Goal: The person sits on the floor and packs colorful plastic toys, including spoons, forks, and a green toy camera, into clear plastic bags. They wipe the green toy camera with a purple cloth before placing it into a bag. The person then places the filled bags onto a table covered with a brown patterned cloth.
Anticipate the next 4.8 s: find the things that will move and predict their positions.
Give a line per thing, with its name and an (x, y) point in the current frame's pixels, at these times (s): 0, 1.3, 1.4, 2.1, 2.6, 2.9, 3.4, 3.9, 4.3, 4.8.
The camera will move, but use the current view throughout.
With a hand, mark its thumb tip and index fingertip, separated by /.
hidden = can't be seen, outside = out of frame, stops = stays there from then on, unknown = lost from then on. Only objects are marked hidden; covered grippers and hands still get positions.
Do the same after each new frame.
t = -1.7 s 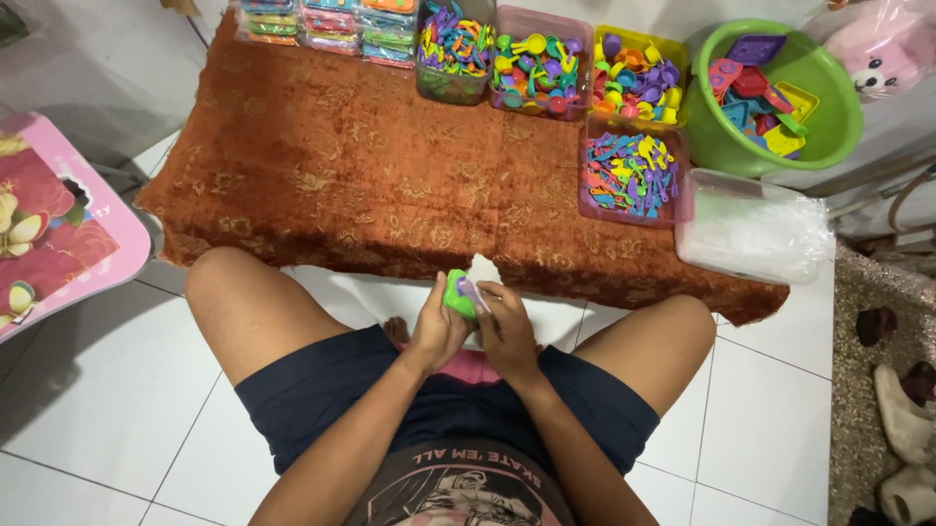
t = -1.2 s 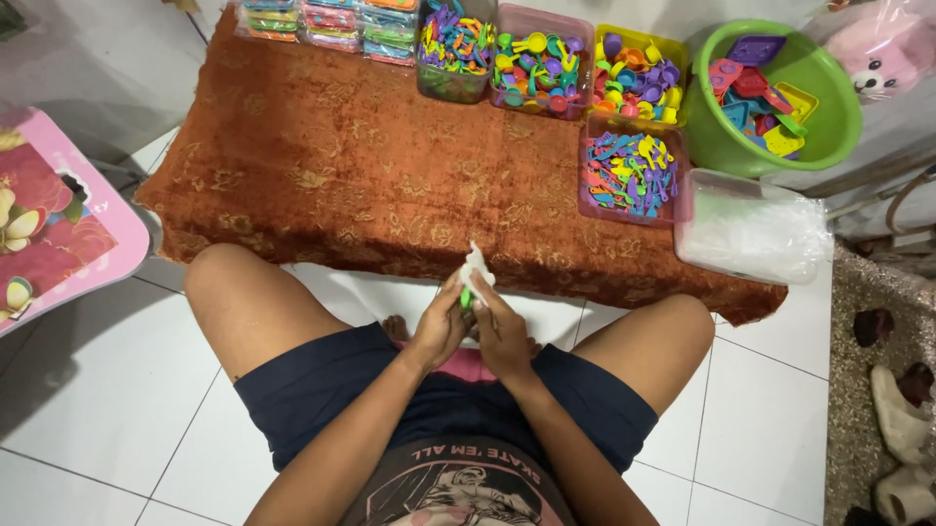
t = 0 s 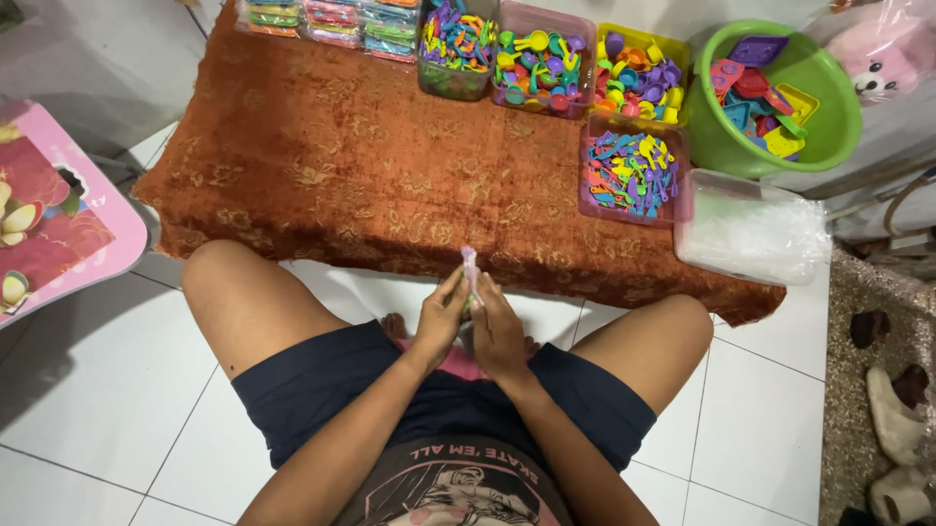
green plastic toy with purple rings: (468, 304) (478, 290) (482, 292) (469, 295) (463, 291) (466, 289) (463, 296) (457, 290) (443, 280) (451, 284)
left hand: (467, 283)/(464, 266) (496, 314)/(470, 268) (494, 311)/(476, 273) (470, 286)/(480, 275) (452, 276)/(471, 279) (454, 276)/(472, 281) (458, 278)/(477, 275) (438, 271)/(470, 269) (424, 266)/(456, 262) (415, 265)/(458, 260)
right hand: (474, 304)/(471, 276) (501, 294)/(484, 290) (502, 292)/(485, 290) (488, 297)/(477, 277) (484, 301)/(471, 283) (485, 294)/(473, 275) (472, 294)/(461, 273) (482, 297)/(467, 282) (474, 306)/(458, 288) (487, 299)/(472, 284)

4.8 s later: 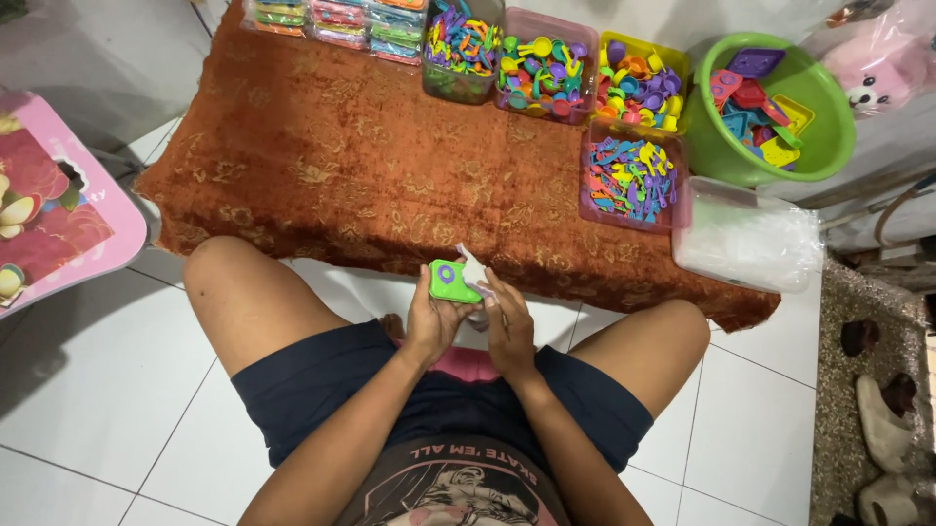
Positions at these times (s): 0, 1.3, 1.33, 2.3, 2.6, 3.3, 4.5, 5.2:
green plastic toy with purple rings: (453, 282) (477, 296) (476, 297) (450, 314) (455, 308) (454, 295) (419, 293) hidden
white and purple wiping cloth: (475, 273) (487, 274) (486, 274) (462, 273) (466, 273) (476, 271) (448, 287) (447, 287)
left hand: (418, 262)/(461, 259) (466, 279)/(482, 279) (466, 282)/(481, 279) (435, 272)/(461, 295) (438, 270)/(469, 287) (418, 263)/(461, 261) (391, 262)/(439, 271) (412, 264)/(456, 276)
right hand: (490, 299)/(476, 283) (494, 291)/(484, 270) (492, 293)/(481, 271) (464, 313)/(454, 284) (470, 309)/(461, 281) (484, 301)/(475, 276) (448, 323)/(437, 295) (438, 319)/(427, 289)

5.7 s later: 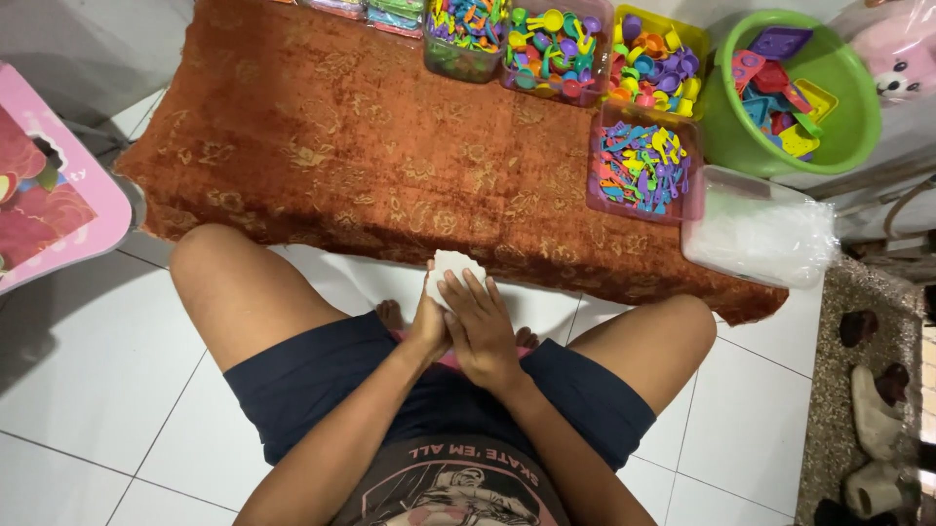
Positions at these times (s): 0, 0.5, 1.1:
green plastic toy with purple rings: hidden (446, 297) (430, 274)
right hand: (445, 314)/(435, 282) (453, 307)/(452, 274) (450, 314)/(440, 283)

